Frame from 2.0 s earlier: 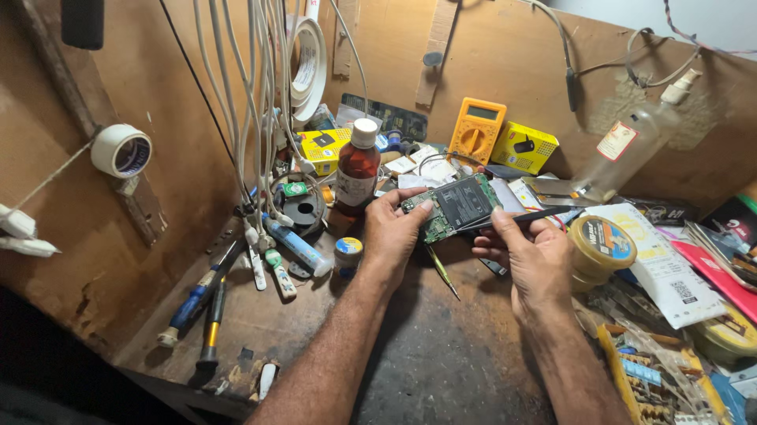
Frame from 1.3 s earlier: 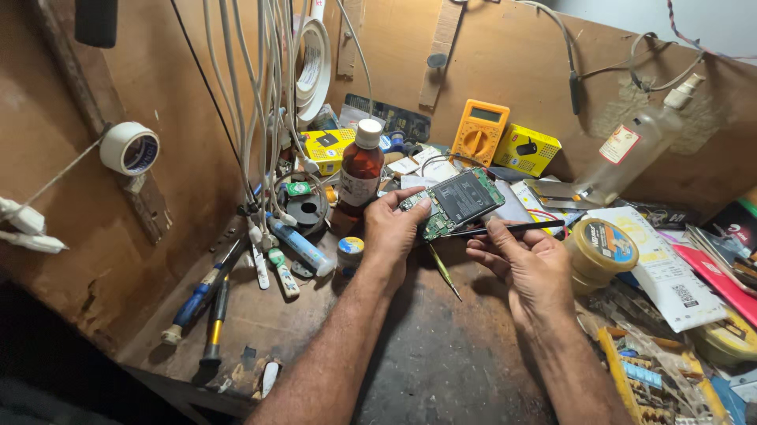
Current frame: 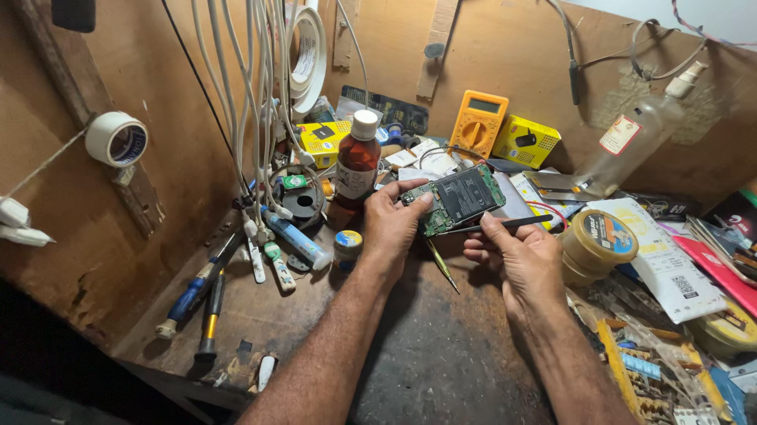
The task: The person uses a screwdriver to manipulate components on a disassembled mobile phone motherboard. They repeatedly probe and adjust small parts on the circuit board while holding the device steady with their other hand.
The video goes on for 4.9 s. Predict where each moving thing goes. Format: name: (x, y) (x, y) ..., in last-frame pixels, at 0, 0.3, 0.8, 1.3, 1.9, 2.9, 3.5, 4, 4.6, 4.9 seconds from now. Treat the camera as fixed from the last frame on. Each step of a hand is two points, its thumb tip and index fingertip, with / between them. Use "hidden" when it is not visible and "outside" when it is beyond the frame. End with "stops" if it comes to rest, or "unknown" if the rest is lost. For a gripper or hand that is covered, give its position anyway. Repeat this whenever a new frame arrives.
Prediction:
black tweezers: (498, 224) (496, 225) (495, 226) (496, 226) (496, 227) (497, 226) (500, 222) (500, 221) (494, 208) (473, 214)
right hand: (489, 218)/(483, 222) (487, 219)/(482, 224) (486, 219)/(480, 226) (485, 219)/(480, 226) (486, 219)/(483, 226) (489, 218)/(485, 224) (488, 215)/(485, 220) (490, 214)/(485, 221) (475, 216)/(466, 221) (453, 230)/(447, 229)

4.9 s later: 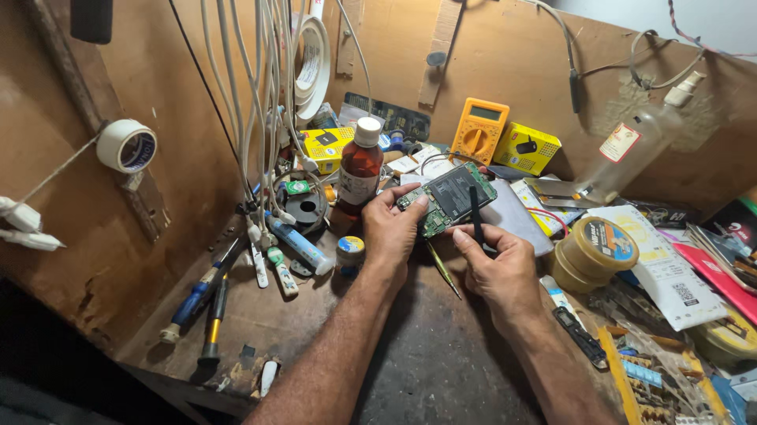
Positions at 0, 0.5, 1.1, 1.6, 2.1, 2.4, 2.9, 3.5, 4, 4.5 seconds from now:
black tweezers: (477, 221) (470, 222) (468, 222) (519, 222) (512, 221) (514, 218) (503, 226) (499, 228) (506, 214) (494, 210)
right hand: (457, 237)/(451, 235) (451, 238)/(446, 236) (451, 239)/(446, 237) (533, 204)/(500, 213) (502, 218)/(498, 213) (504, 216)/(500, 210) (485, 225)/(480, 222) (484, 225)/(477, 225) (505, 208)/(484, 216) (475, 216)/(452, 221)

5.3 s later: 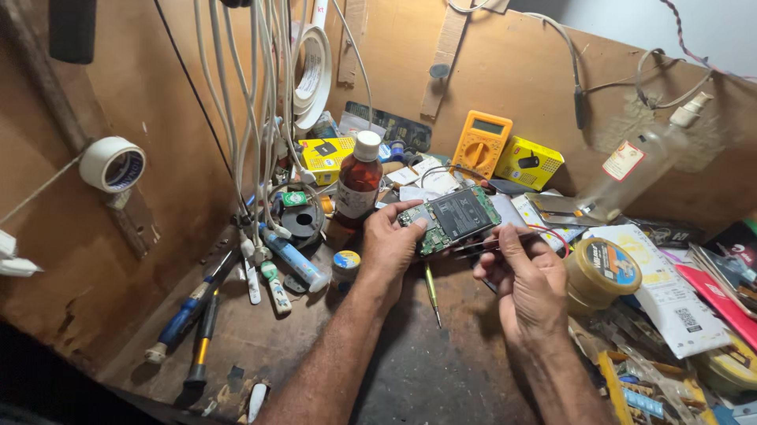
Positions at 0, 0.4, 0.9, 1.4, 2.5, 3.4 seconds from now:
right hand: (511, 232)/(502, 234) (498, 241)/(492, 236) (486, 245)/(482, 243) (483, 247)/(477, 244) (480, 246)/(472, 247) (478, 245)/(469, 248)

